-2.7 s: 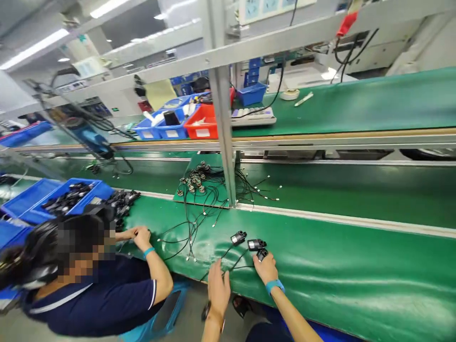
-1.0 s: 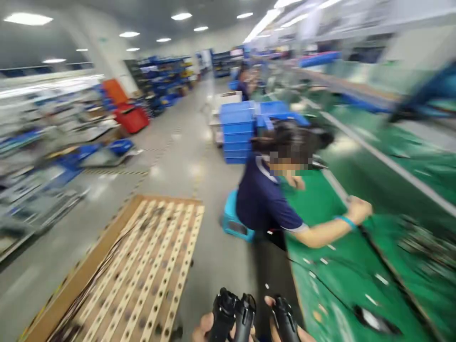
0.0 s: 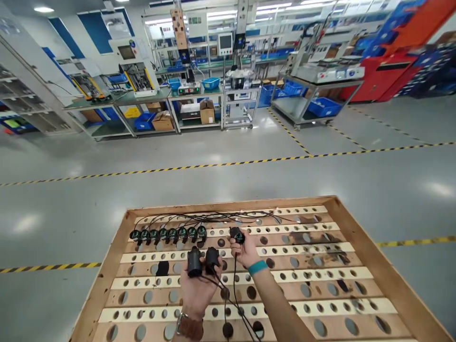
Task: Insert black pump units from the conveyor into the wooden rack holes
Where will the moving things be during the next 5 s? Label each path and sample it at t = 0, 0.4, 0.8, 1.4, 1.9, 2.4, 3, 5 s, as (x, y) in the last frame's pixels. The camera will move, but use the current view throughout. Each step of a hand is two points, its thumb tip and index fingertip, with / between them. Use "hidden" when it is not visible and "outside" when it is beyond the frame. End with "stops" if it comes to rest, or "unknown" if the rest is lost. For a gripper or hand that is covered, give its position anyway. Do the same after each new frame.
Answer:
black pump unit with cable: (212, 259) (216, 254) (221, 244) (221, 246) (223, 234) (222, 236) hidden (222, 230)
black pump unit with cable: (195, 262) (201, 253) (210, 239) (209, 239) (211, 242) (213, 235) (212, 233) (211, 231)
left hand: (193, 257)/(200, 262) (201, 250)/(206, 254) (207, 237)/(213, 241) (206, 237)/(212, 242) (208, 239)/(215, 244) (211, 232)/(217, 234) (212, 232)/(217, 236) (213, 241)/(206, 225)
right hand: (235, 229)/(232, 233) (233, 229)/(229, 232) (238, 229)/(229, 235) (228, 255)/(216, 241) (226, 240)/(218, 231) (225, 236)/(216, 232) (215, 240)/(210, 228) (246, 323)/(240, 313)

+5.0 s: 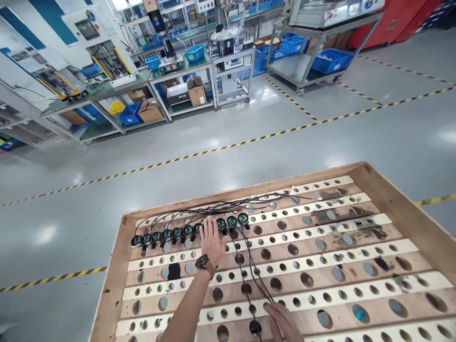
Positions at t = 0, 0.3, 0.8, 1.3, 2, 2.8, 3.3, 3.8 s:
black pump unit with cable: (243, 219) (243, 219) (244, 217) (253, 217) stops
left hand: (224, 234)/(214, 218) (235, 231)/(228, 215) (227, 225)/(230, 216) (230, 245)/(225, 232) (248, 283)/(245, 288) (251, 283)/(251, 284) (167, 285)/(169, 293) (168, 229)/(170, 222)
right hand: (275, 318)/(266, 307) (274, 295)/(268, 284) (245, 224)/(237, 211) (252, 223)/(245, 212) (278, 314)/(276, 319) (251, 310)/(243, 316) (215, 210)/(213, 218) (215, 232)/(219, 229)

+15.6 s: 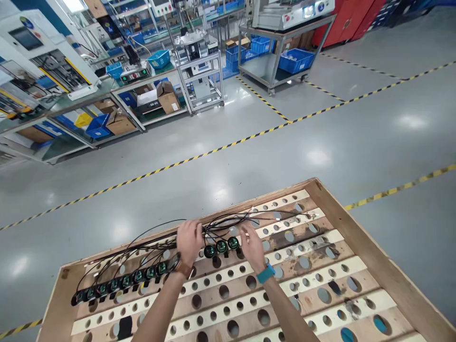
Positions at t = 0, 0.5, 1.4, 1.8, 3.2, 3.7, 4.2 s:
left hand: (197, 224)/(198, 225) (204, 235)/(204, 235) (146, 251)/(150, 245) (140, 244)/(147, 242) (200, 224)/(199, 223) (157, 225)/(161, 221) (159, 213)/(171, 212)
right hand: (243, 228)/(240, 222) (269, 213)/(265, 212) (267, 217)/(263, 213) (188, 230)/(189, 227) unknown

